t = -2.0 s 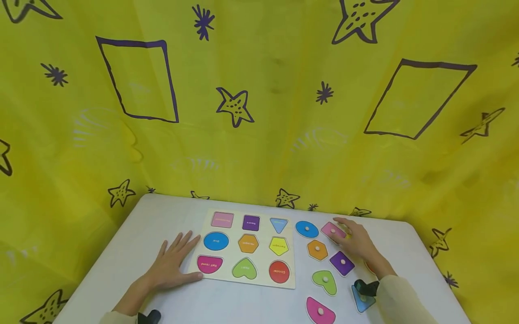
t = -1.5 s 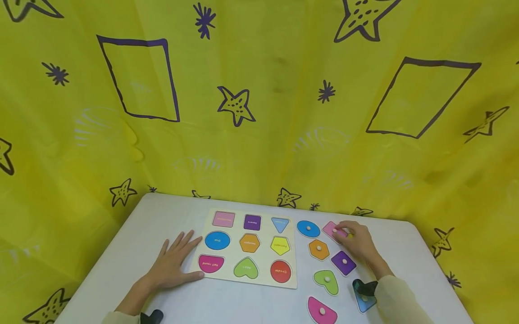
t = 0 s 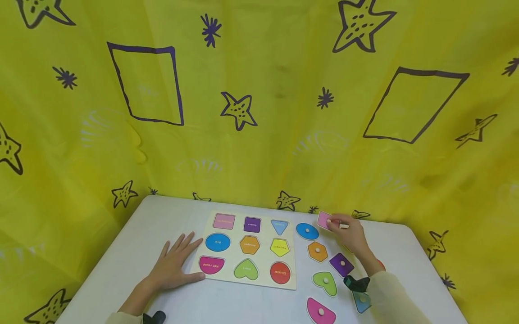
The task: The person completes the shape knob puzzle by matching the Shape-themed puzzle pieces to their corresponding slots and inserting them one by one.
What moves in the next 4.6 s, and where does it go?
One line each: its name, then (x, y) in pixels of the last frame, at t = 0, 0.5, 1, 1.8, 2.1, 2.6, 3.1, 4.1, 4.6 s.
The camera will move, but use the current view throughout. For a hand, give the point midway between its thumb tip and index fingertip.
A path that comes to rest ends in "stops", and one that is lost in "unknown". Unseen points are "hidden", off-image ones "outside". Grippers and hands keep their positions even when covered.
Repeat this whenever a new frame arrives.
pink rectangle puzzle piece: (328, 221) (309, 218) (285, 215) (242, 215) (232, 218) (224, 221) stops
right hand: (332, 222) (314, 218) (289, 216) (245, 217) (235, 219) (227, 222) (226, 222) (243, 215) (273, 217)

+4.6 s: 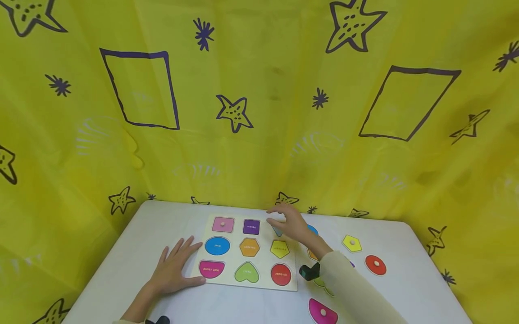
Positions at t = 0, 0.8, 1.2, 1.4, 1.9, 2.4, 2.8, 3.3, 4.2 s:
purple square puzzle piece: (352, 265) (352, 265) (352, 265) (352, 265) (344, 264) (344, 264) (343, 263) (342, 261) (328, 240)
right hand: (271, 218) (337, 239) (348, 250) (348, 256) (347, 263) (347, 264) (346, 264) (346, 261) (332, 238)

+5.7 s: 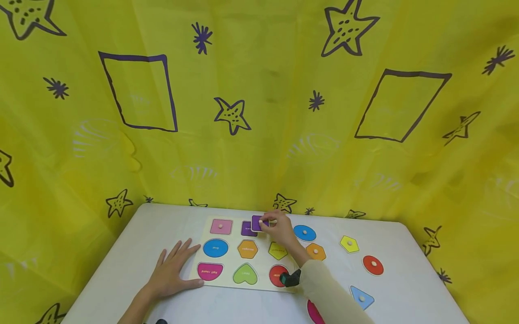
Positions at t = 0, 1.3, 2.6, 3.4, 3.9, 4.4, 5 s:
purple square puzzle piece: (259, 223) (250, 228) stops
right hand: (264, 224) (253, 229) (253, 229) (285, 239) (315, 253) (339, 274) (356, 293)

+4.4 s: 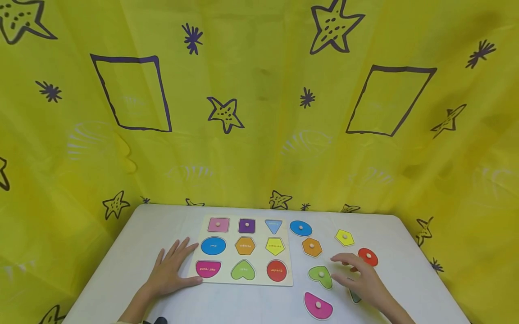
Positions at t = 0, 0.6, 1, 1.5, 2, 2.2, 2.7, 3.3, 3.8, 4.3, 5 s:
light blue triangle puzzle piece: (355, 296) (355, 296) (355, 296) (356, 288) (356, 289) (356, 289) (356, 284) (339, 254) (318, 241) (304, 232) (281, 224)
right hand: (334, 268) (351, 285) (354, 288) (356, 292) (357, 292) (357, 293) (359, 285) (345, 255) (325, 241) (311, 233) (287, 225)

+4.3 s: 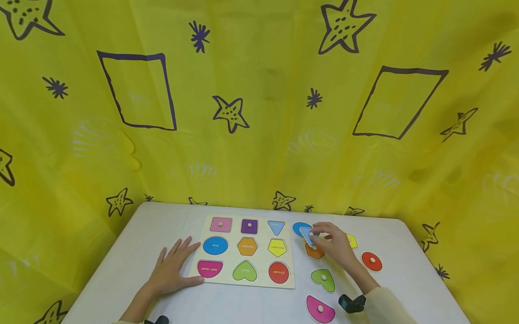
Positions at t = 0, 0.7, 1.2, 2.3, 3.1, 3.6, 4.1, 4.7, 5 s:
light blue triangle puzzle piece: (307, 234) (284, 225) (276, 225) stops
right hand: (314, 236) (290, 227) (282, 226) (279, 227) (280, 227) (280, 227) (297, 224) (307, 230) (308, 231)

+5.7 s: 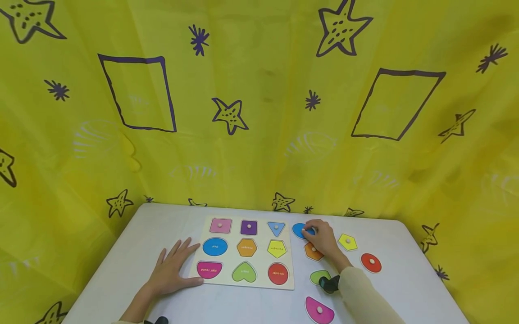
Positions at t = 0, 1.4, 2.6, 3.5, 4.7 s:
blue oval puzzle piece: (303, 230) (267, 224) (222, 238) (216, 247) (216, 247)
right hand: (307, 232) (270, 226) (225, 239) (218, 248) (217, 248)

